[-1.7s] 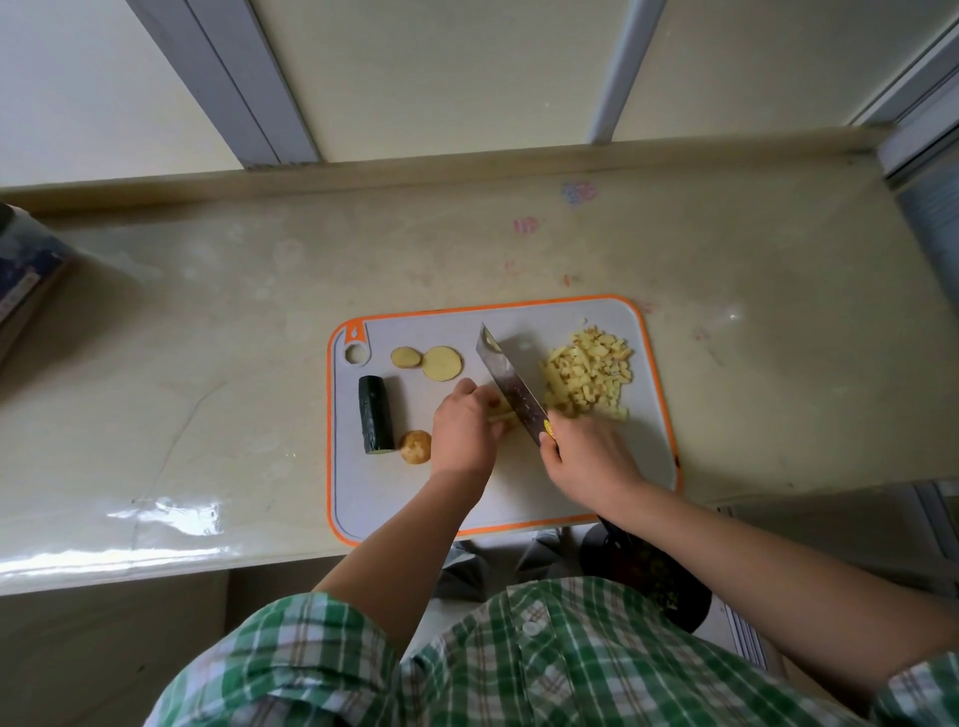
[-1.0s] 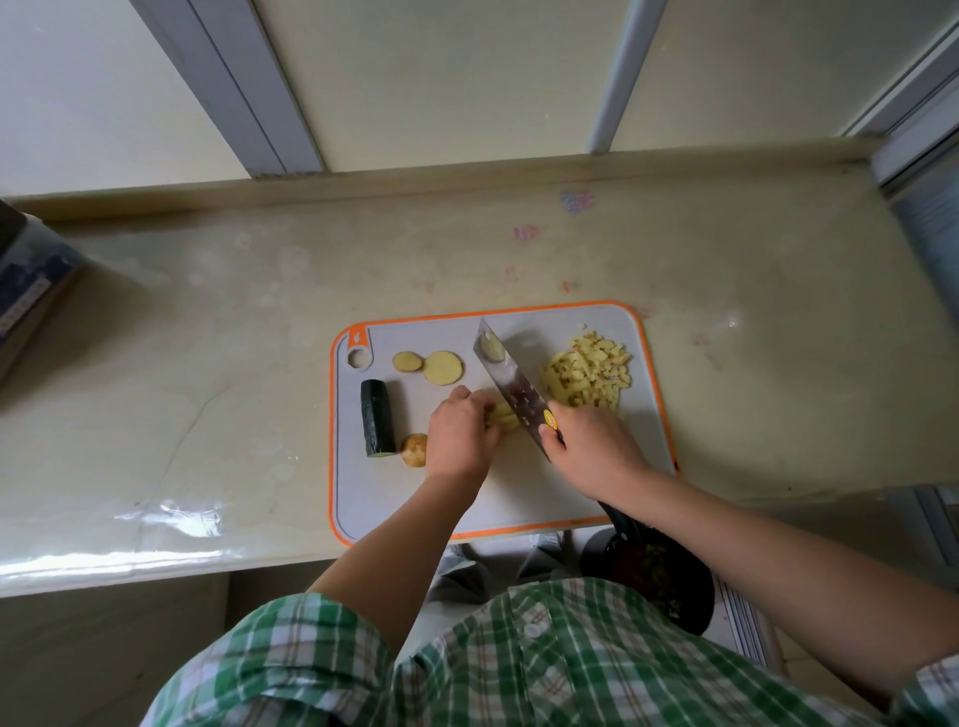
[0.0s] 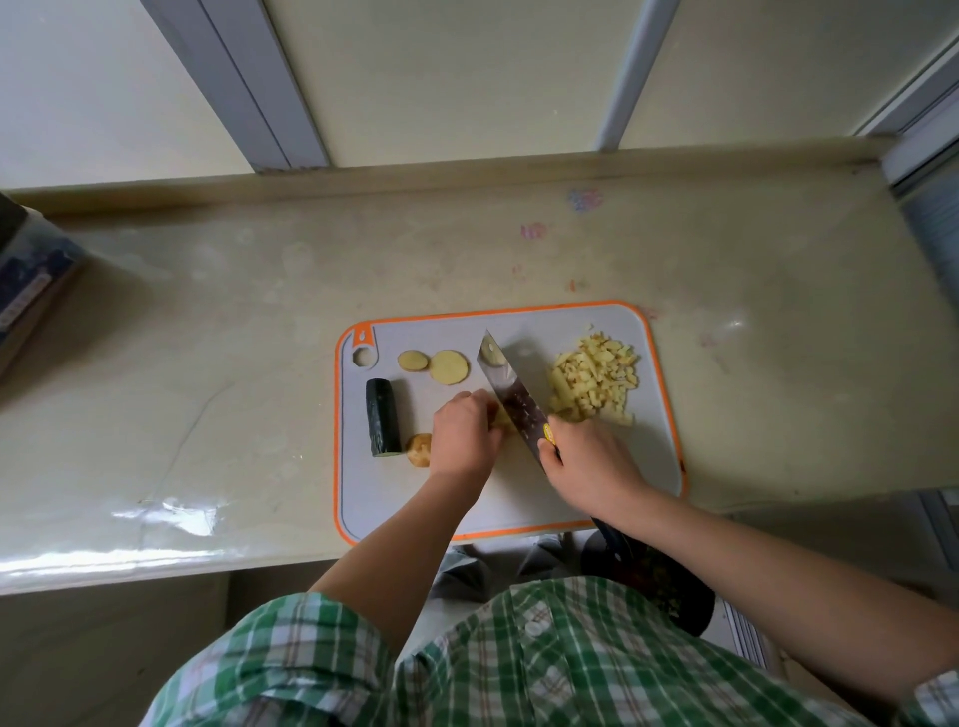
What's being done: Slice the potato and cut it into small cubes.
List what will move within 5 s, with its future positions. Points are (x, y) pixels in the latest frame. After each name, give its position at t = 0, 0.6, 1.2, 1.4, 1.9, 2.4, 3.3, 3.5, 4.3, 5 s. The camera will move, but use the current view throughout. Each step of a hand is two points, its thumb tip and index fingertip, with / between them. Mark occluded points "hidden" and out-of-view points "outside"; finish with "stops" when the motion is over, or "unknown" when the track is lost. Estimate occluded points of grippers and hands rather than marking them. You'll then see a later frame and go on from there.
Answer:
steel cleaver with black handle: (521, 405) (528, 381) (523, 401) (524, 391) (521, 407) (521, 402) (568, 377) (618, 365) (650, 357) (667, 357)
left hand: (495, 421)/(493, 411) (516, 421)/(507, 408) (503, 421)/(506, 420) (508, 421)/(504, 418) (500, 418)/(506, 418) (500, 421)/(502, 422) (490, 406)/(487, 403) (517, 393)/(519, 385) (529, 405)/(549, 388) (571, 352)/(592, 340)
right hand: (541, 432)/(554, 443) (548, 412)/(558, 423) (544, 432)/(554, 441) (542, 422)/(555, 436) (543, 437)/(554, 446) (543, 431)/(555, 441) (576, 401)/(594, 421) (614, 388)/(625, 407) (652, 378)/(648, 394) (665, 378)/(675, 399)

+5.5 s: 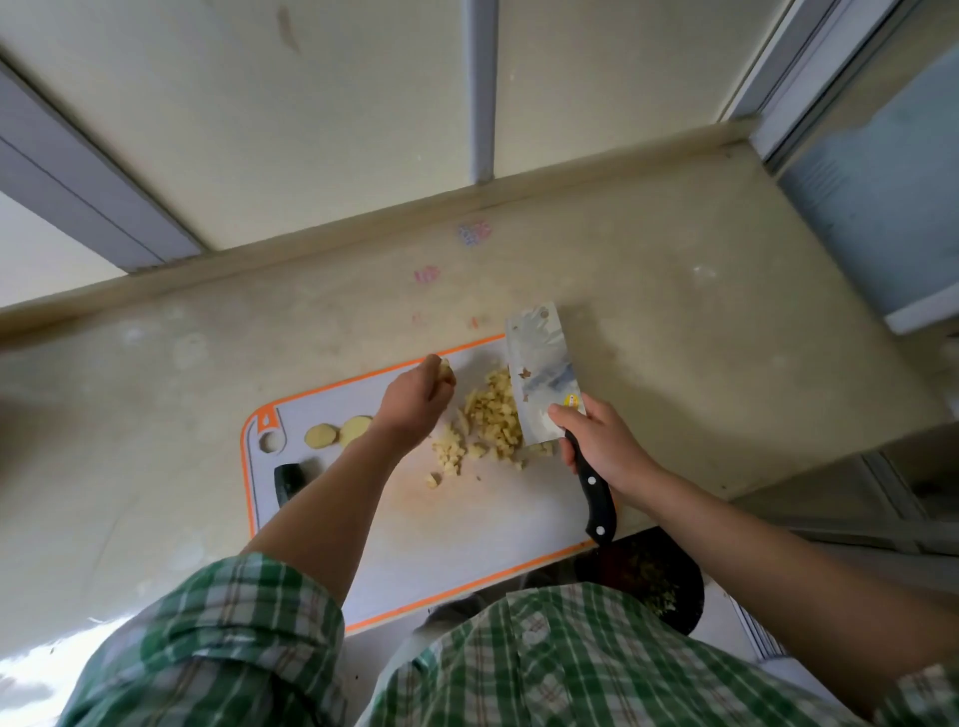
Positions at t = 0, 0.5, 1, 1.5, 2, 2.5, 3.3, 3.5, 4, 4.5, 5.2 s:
steel cleaver with black handle: (547, 388) (541, 390) (540, 387) (545, 388) (542, 385) (541, 389) (474, 452) (497, 433) (485, 430) (486, 434) (441, 448)
bunch of potato strips: (445, 370) (463, 406) (439, 393) (442, 386) (439, 386) hidden hidden hidden (438, 460) (427, 449) hidden
left hand: (441, 382)/(443, 382) (462, 413)/(457, 393) (448, 396)/(428, 413) (437, 376)/(464, 391) (440, 383)/(453, 386) (447, 378)/(445, 390) (362, 434)/(372, 446) (396, 438)/(396, 454) (429, 458)/(432, 418) (429, 443)/(408, 444) (410, 427)/(418, 435)
right hand: (550, 406)/(562, 423) (548, 409)/(560, 429) (544, 407)/(556, 425) (549, 405)/(558, 424) (545, 402)/(550, 417) (546, 407)/(556, 425) (485, 480)/(498, 494) (512, 455)/(525, 471) (504, 456)/(527, 473) (504, 460)/(530, 477) (476, 491)/(470, 463)

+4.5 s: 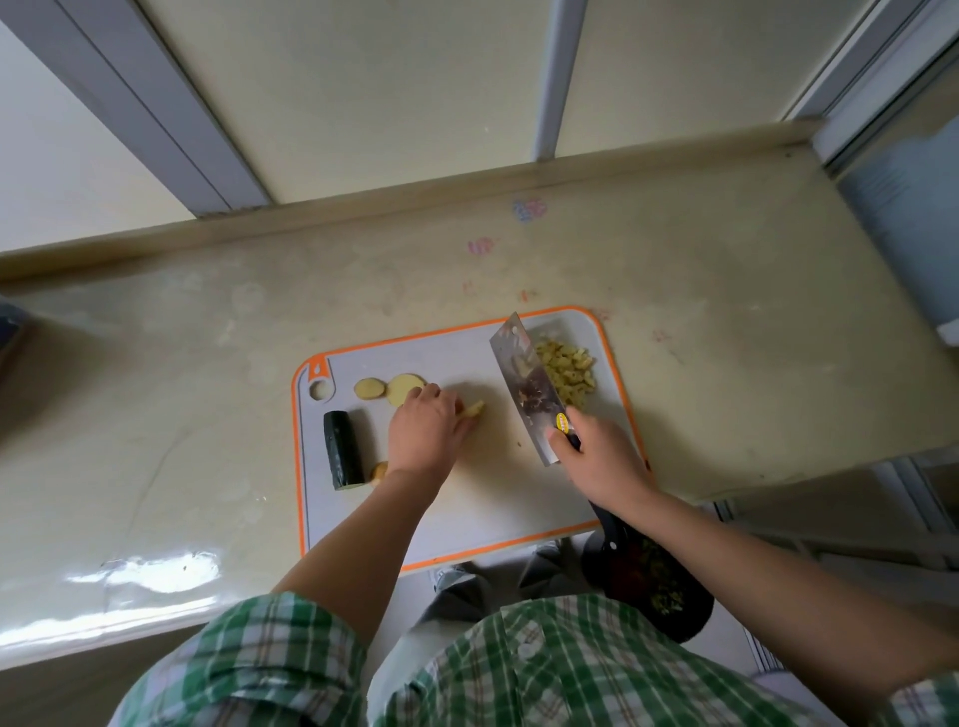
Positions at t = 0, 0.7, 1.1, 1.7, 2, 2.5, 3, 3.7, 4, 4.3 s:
steel cleaver with black handle: (535, 399) (492, 407) (477, 413) (476, 431) (466, 432) (462, 427) (482, 386) (563, 344) stops
left hand: (475, 405)/(452, 405) (463, 384)/(468, 394) (445, 387)/(457, 402) (446, 396)/(455, 404) (433, 394)/(442, 405) (429, 391)/(444, 399) (444, 363)/(453, 372) (480, 421)/(508, 404) (486, 431)/(507, 419) (483, 356)/(481, 363)
right hand: (551, 426)/(577, 443) (526, 448)/(518, 425) (513, 416)/(492, 380) (496, 419)/(504, 416) (510, 404)/(504, 396) (492, 409)/(480, 386) (492, 418)/(507, 374) (589, 403)/(589, 400) (587, 399)/(584, 396) (588, 402)/(590, 404)

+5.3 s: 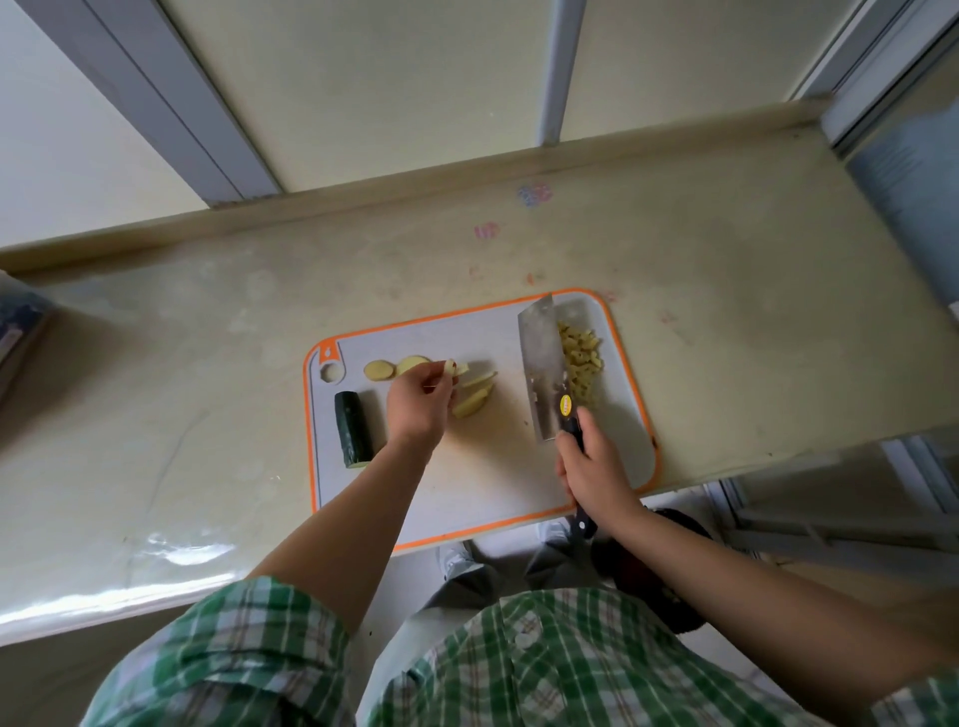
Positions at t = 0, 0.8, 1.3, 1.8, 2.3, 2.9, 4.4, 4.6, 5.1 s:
steel cleaver with black handle: (545, 381) (522, 380) (542, 370) (509, 375) (504, 363) (494, 378) (488, 374) (487, 381) (492, 366)
bunch of potato strips: (470, 394) (480, 385) (493, 398) (485, 399) (491, 396) (487, 400) (479, 402) stops
left hand: (446, 374)/(453, 370) (486, 399)/(476, 363) (494, 404)/(491, 376) (483, 400)/(477, 393) (489, 400)/(484, 403) (484, 405)/(482, 403) (480, 409)/(473, 402) stops
right hand: (563, 434)/(555, 428) (547, 433)/(551, 439) (565, 423)/(564, 421) (528, 418)/(549, 432) (531, 400)/(534, 400) (518, 419)/(520, 416) (514, 413)/(516, 413) (513, 420)/(516, 422) (513, 405)/(515, 407)

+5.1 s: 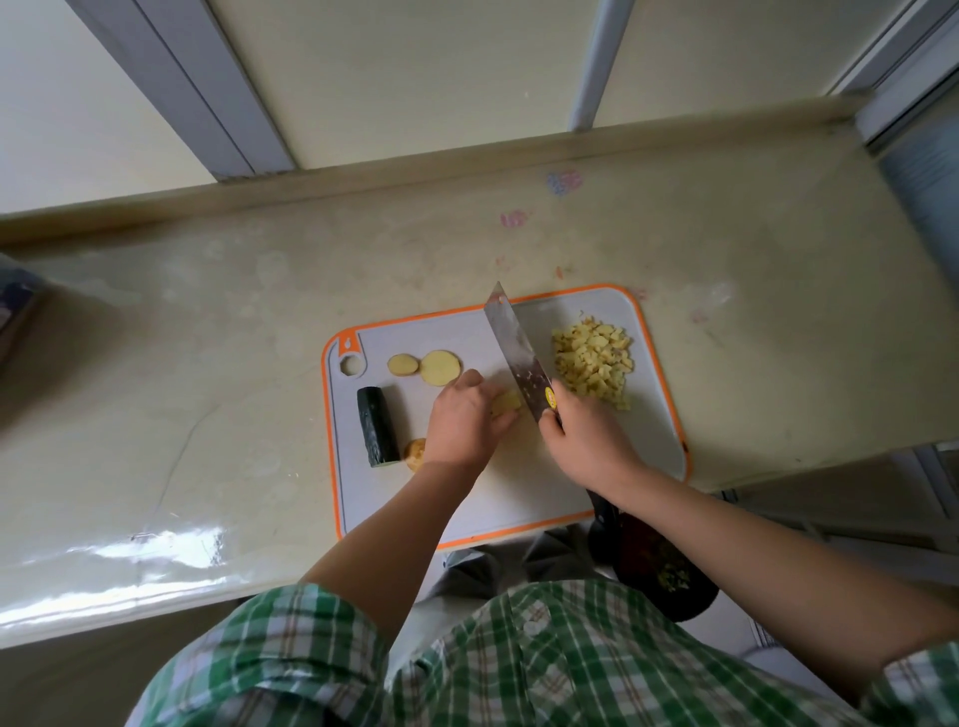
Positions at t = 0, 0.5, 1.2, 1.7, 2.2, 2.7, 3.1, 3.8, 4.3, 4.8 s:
steel cleaver with black handle: (526, 366) (515, 385) (516, 385) (512, 386) (511, 389) (508, 387) (510, 393) (527, 385) (511, 409) (557, 369)
left hand: (513, 409)/(502, 398) (503, 410)/(502, 400) (496, 412)/(491, 405) (496, 409)/(494, 405) (493, 407)/(491, 407) (494, 406)/(491, 406) (486, 408)/(489, 412) (487, 405)/(489, 416) (453, 402)/(457, 403) (528, 364)/(527, 378)
right hand: (548, 407)/(549, 409) (539, 427)/(545, 430) (542, 423)/(542, 423) (534, 428)/(536, 429) (537, 428)/(540, 431) (531, 430)/(531, 430) (535, 436)/(539, 439) (543, 424)/(547, 428) (524, 448)/(529, 449) (567, 407)/(578, 390)

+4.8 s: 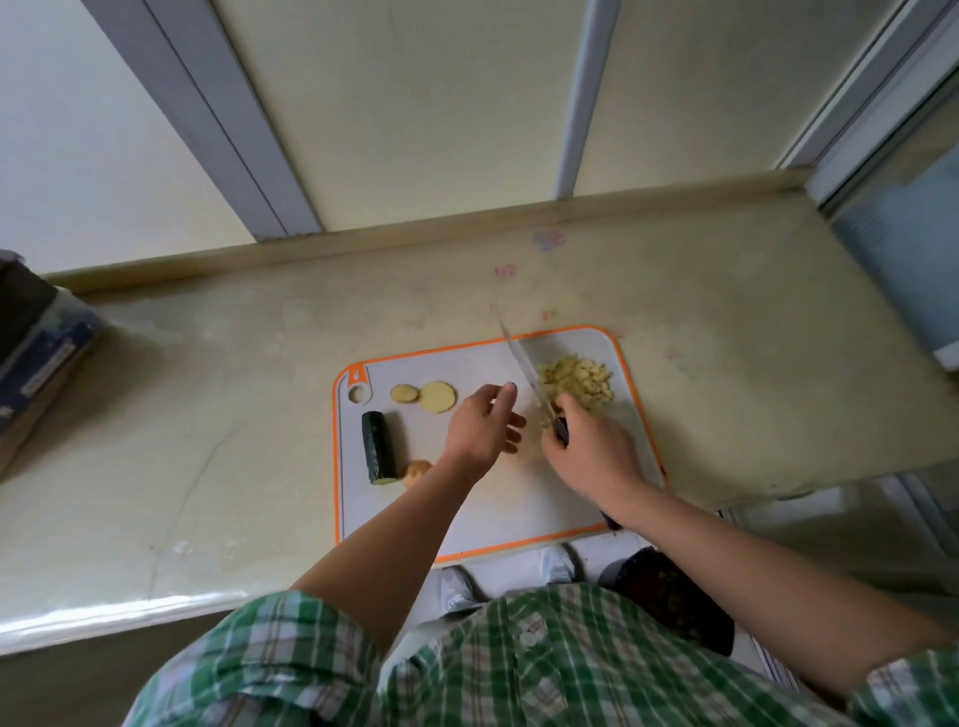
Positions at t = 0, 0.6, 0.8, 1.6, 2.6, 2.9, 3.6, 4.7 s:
steel cleaver with black handle: (538, 391) (521, 392) (522, 404) (515, 400) (499, 380) (498, 377) (498, 377) (516, 386)
small potato slice: (405, 393) (405, 393) (405, 393) (405, 393) (409, 393) (409, 389) (407, 382) (435, 396)
left hand: (512, 386)/(513, 402) (501, 396)/(522, 398) (494, 396)/(509, 402) (486, 389)/(500, 399) (406, 419)/(412, 393) (431, 404)/(435, 368) (403, 381)/(401, 378) (429, 411)/(423, 397)
right hand: (547, 425)/(557, 411) (546, 422)/(516, 389) (558, 411)/(547, 375) (546, 398)/(530, 374) (512, 420)/(512, 405) (513, 421)/(516, 419) (517, 422)/(525, 427) (538, 429)/(549, 435)

